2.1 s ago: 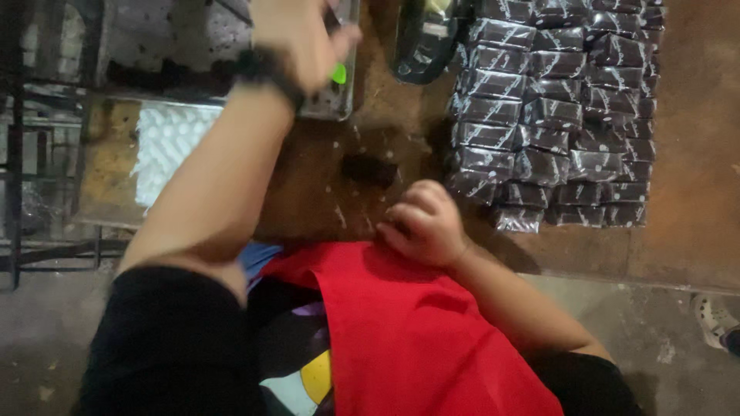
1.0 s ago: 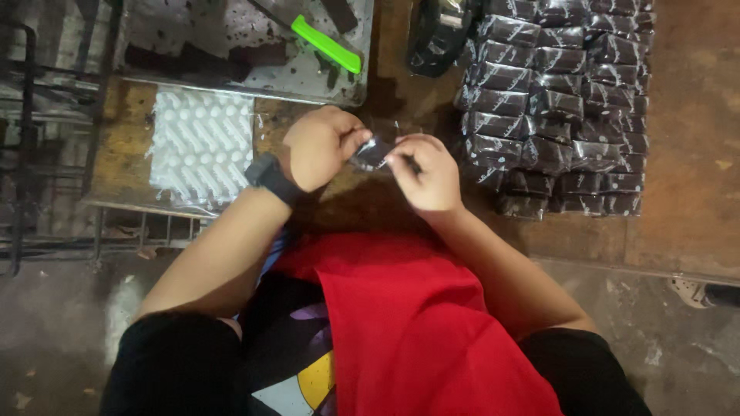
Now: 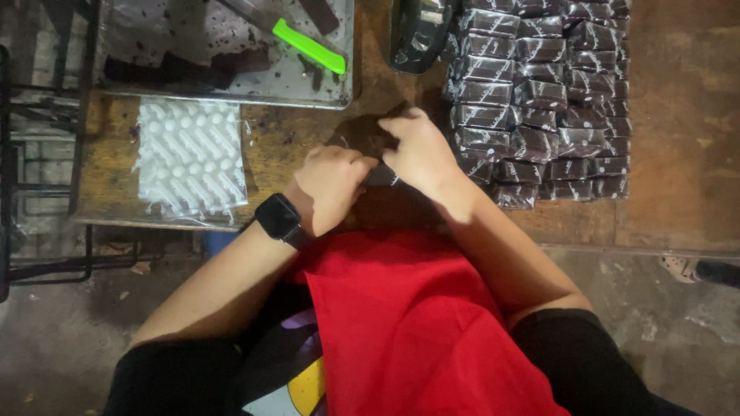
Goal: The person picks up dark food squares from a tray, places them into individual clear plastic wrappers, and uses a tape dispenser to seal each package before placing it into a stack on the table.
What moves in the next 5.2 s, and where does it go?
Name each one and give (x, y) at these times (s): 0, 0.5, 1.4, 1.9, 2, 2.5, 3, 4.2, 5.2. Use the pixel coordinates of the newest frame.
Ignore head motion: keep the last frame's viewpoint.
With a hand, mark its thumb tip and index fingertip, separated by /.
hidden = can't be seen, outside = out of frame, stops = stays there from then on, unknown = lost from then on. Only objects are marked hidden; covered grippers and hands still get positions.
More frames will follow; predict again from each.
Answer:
dark brownie piece: (379, 174) (376, 185) (367, 190) (371, 184) (371, 176) (400, 144) (418, 184) (418, 198) (357, 151)
clear printed plastic wrapper: (380, 174) (375, 185) (368, 190) (371, 184) (372, 176) (402, 140) (420, 182) (419, 198) (361, 148)
left hand: (358, 187)/(371, 167) (357, 194)/(371, 178) (362, 200)/(370, 178) (360, 193)/(359, 175) (361, 188)/(346, 174) (405, 170)/(398, 121) (410, 208)/(404, 165) (403, 219)/(416, 205) (363, 168)/(353, 137)
right hand: (391, 152)/(383, 127) (385, 166)/(384, 158) (385, 178)/(385, 176) (381, 204)/(384, 188) (384, 194)/(388, 183) (406, 185)/(423, 172) (437, 192)/(450, 172) (434, 212)/(429, 202) (439, 13)/(431, 19)

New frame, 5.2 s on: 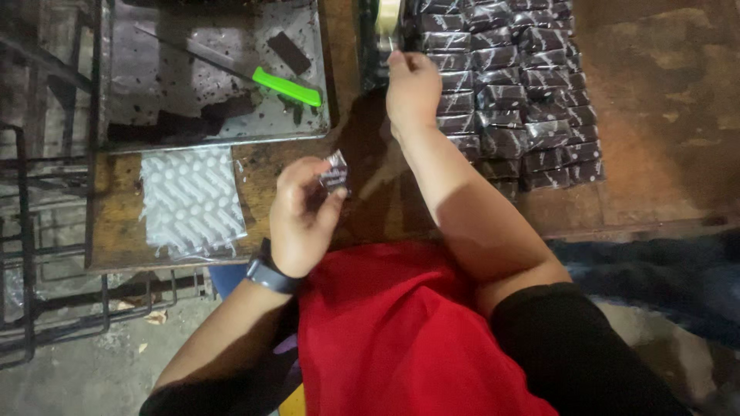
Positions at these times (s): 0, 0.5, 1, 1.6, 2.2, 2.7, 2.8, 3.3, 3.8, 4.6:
dark brownie piece: (333, 178) (331, 171) (347, 189) (356, 202) (369, 189) (355, 186) (359, 184) (345, 191) (343, 201) (346, 210)
clear printed plastic wrapper: (334, 174) (335, 172) (348, 190) (357, 202) (369, 189) (355, 186) (359, 184) (345, 191) (343, 198) (346, 210)
left hand: (339, 192)/(323, 166) (340, 190)/(324, 153) (355, 209)/(345, 168) (360, 217)/(348, 187) (363, 216)/(336, 167) (341, 203)/(311, 155) (347, 207)/(327, 152) (351, 216)/(332, 182) (343, 227)/(347, 213) (339, 229)/(344, 211)
right hand: (392, 48)/(388, 54) (363, 143)/(358, 140) (359, 171)/(357, 161) (366, 186)/(371, 158) (363, 209)/(357, 177) (365, 197)/(362, 165) (366, 194)/(371, 168) (353, 192)/(355, 179) (354, 223)/(355, 203) (360, 214)/(352, 214)

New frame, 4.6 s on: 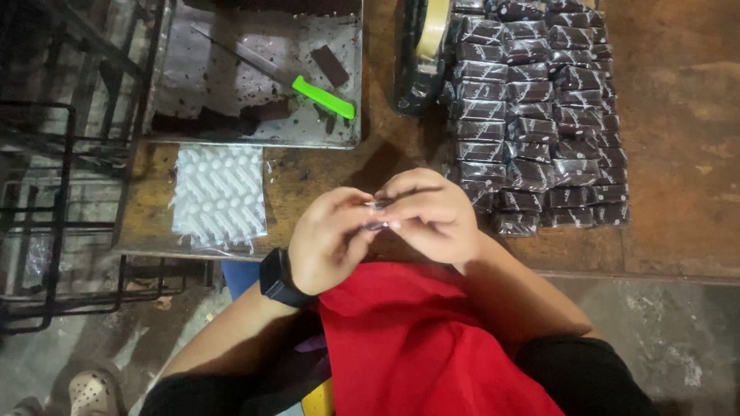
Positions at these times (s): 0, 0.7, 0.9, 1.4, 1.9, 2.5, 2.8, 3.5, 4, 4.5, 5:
dark brownie piece: (379, 214) (353, 202) (337, 195) (356, 207) (361, 216) (369, 227) (369, 229) (373, 234) (372, 236) (379, 239) (378, 226)
clear printed plastic wrapper: (379, 214) (353, 202) (338, 194) (356, 207) (361, 216) (369, 227) (369, 229) (373, 234) (372, 236) (379, 239) (378, 226)
left hand: (369, 231)/(377, 214) (355, 215)/(350, 195) (344, 204)/(332, 181) (362, 222)/(357, 196) (371, 229)/(367, 200) (371, 241)/(365, 215) (375, 246)/(367, 212) (379, 247)/(378, 218) (371, 248)/(369, 228) (367, 247)/(365, 238) (372, 240)/(361, 222)
right hand: (391, 218)/(385, 217) (440, 51)/(439, 53) (433, 76)/(429, 82) (380, 195)/(375, 188) (371, 214)/(373, 202) (380, 215)/(388, 192) (384, 223)/(381, 207) (386, 222)/(386, 216) (380, 220)/(383, 217) (382, 222)/(386, 199) (374, 236)/(373, 208)

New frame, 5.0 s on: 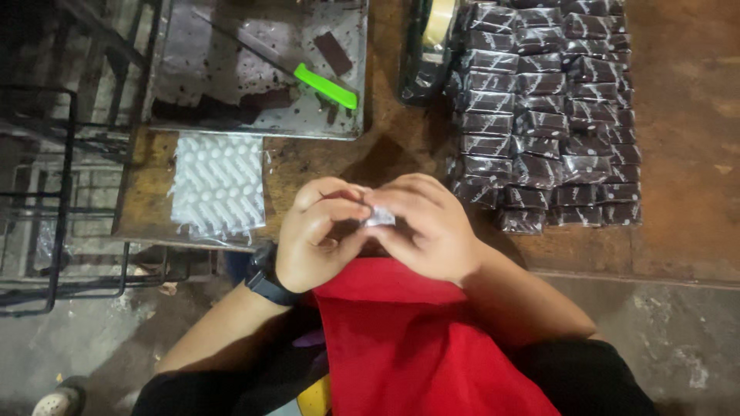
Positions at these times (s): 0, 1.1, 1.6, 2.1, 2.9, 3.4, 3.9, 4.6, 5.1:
dark brownie piece: (378, 216) outside (495, 7) hidden hidden hidden hidden hidden hidden
clear printed plastic wrapper: (378, 216) outside (495, 7) hidden hidden hidden hidden hidden hidden
clear printed plastic wrapper: hidden hidden hidden (211, 160) (225, 164) (234, 130) (349, 180) (373, 170) (369, 200)
left hand: (373, 230)/(361, 211) (335, 222)/(335, 203) (333, 219)/(335, 202) (244, 204)/(235, 201) (241, 195)/(242, 195) (256, 166)/(260, 167) (370, 221)/(374, 191) (383, 231)/(385, 187) (328, 139)/(333, 110)
right hand: (374, 226)/(373, 197) (536, 10)/outside (542, 26)/(524, 0) (479, 138)/(470, 118) (419, 198)/(406, 179) (405, 202)/(395, 187) (401, 211)/(393, 187) (461, 148)/(494, 111) (409, 236)/(395, 217)

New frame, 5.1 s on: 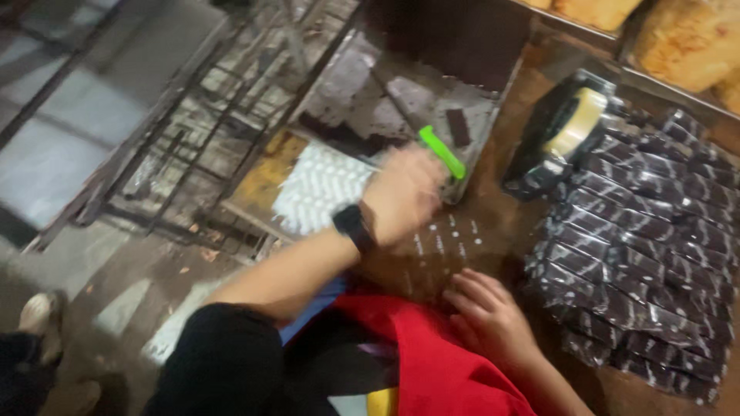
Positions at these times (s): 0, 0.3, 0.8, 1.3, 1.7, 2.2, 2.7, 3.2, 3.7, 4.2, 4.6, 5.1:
clear printed plastic wrapper: (439, 257) (439, 257) (439, 257) (439, 257) (439, 257) (436, 261) (438, 267) (443, 252) (448, 249) (448, 264) (446, 263) (439, 274)
dark brownie piece: hidden hidden hidden (396, 147) (441, 256) (442, 251) (444, 259) (442, 256) (450, 256) (450, 268) (447, 268) (440, 279)
left hand: (426, 197)/(442, 176) (370, 74)/(369, 28) (384, 69)/(373, 25) (397, 156)/(395, 131) (431, 270)/(438, 234) (407, 302)/(409, 291) (414, 295)/(411, 286) (434, 253)/(431, 243) (437, 262)/(442, 242) (428, 279)/(449, 265) stops
right hand: (463, 313)/(456, 289) (451, 315)/(445, 295) (445, 317)/(443, 299) (449, 325)/(448, 305) (449, 324)/(449, 310) (442, 273)/(458, 229) (455, 279)/(460, 234) (456, 257)/(462, 255) (455, 250)/(457, 247) (461, 256)/(462, 236) (456, 258)/(461, 238) (462, 295)/(460, 285)

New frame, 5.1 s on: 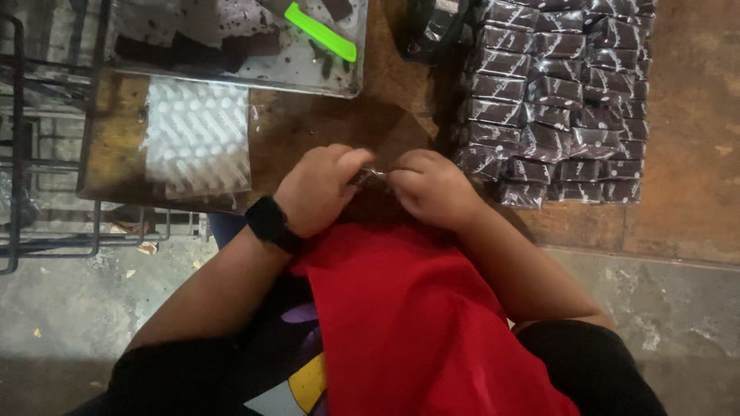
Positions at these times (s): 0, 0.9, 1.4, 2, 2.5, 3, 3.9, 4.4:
clear printed plastic wrapper: (371, 177) (381, 157) (396, 184) (391, 195) (379, 177) (348, 148) (363, 174) (364, 186)
dark brownie piece: (370, 180) (382, 164) (395, 190) (392, 201) (376, 182) (344, 155) (362, 173) (365, 191)
left hand: (358, 180)/(370, 163) (384, 197)/(369, 141) (384, 223)/(404, 214) (375, 214)/(388, 192) (370, 202)/(376, 184) (348, 173)/(330, 145) (365, 189)/(359, 151) (366, 206)/(357, 172)
right hand: (398, 190)/(393, 180) (412, 187)/(421, 161) (404, 217)/(408, 198) (417, 203)/(400, 197) outside/(477, 1) (433, 35)/(425, 40) (368, 171)/(371, 151) (379, 178)/(383, 144)

